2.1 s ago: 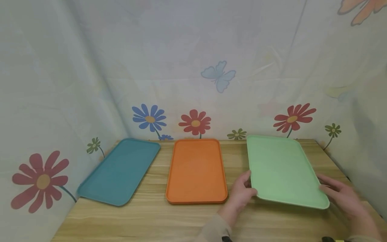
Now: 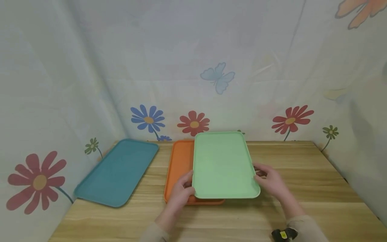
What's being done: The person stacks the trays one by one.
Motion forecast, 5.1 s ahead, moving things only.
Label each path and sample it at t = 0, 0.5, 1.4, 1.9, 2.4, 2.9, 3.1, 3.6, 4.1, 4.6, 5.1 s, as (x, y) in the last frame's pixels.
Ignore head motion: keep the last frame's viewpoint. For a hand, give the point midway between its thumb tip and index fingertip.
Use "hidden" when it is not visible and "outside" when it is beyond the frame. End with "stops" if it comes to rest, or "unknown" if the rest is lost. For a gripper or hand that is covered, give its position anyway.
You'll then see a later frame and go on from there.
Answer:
light green tray: (224, 164) (211, 164) (199, 165) (197, 166) (197, 167) stops
left hand: (190, 179) (177, 179) (165, 180) (164, 179) (163, 180) (163, 181) (162, 181) (162, 182) (163, 183) (162, 182) (155, 178)
right hand: (248, 169) (235, 167) (222, 169) (221, 170) (221, 172) (220, 172) (220, 173) (219, 173) (219, 173) (219, 169) (206, 169)

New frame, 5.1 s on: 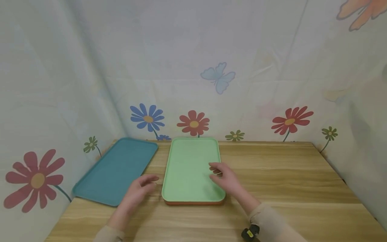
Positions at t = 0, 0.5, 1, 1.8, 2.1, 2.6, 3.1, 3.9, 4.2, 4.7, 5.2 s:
left hand: (154, 177) (141, 173) (128, 171) (98, 171) (92, 172) (85, 172) (80, 175) (82, 173) (86, 174) (87, 178) (89, 180)
right hand: (205, 169) (188, 174) (172, 178) (149, 189) (141, 192) (133, 193) (129, 193) (128, 190) (125, 192) stops

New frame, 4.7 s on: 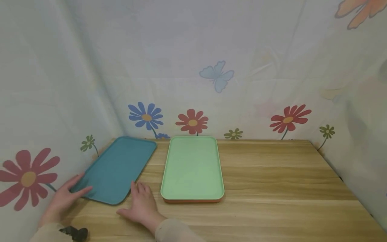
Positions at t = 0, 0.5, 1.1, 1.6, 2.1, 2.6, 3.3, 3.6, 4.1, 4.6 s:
teal tray: (117, 169) (119, 169) (121, 168) (122, 168) (122, 168) (122, 168) (123, 166) (125, 164) (128, 161) (135, 157)
left hand: (85, 177) (88, 179) (90, 182) (90, 184) (90, 183) (89, 182) (90, 182) (92, 180) (96, 178) (105, 174)
right hand: (124, 193) (125, 192) (129, 190) (132, 185) (134, 182) (136, 180) (140, 179) (143, 177) (148, 174) (157, 170)

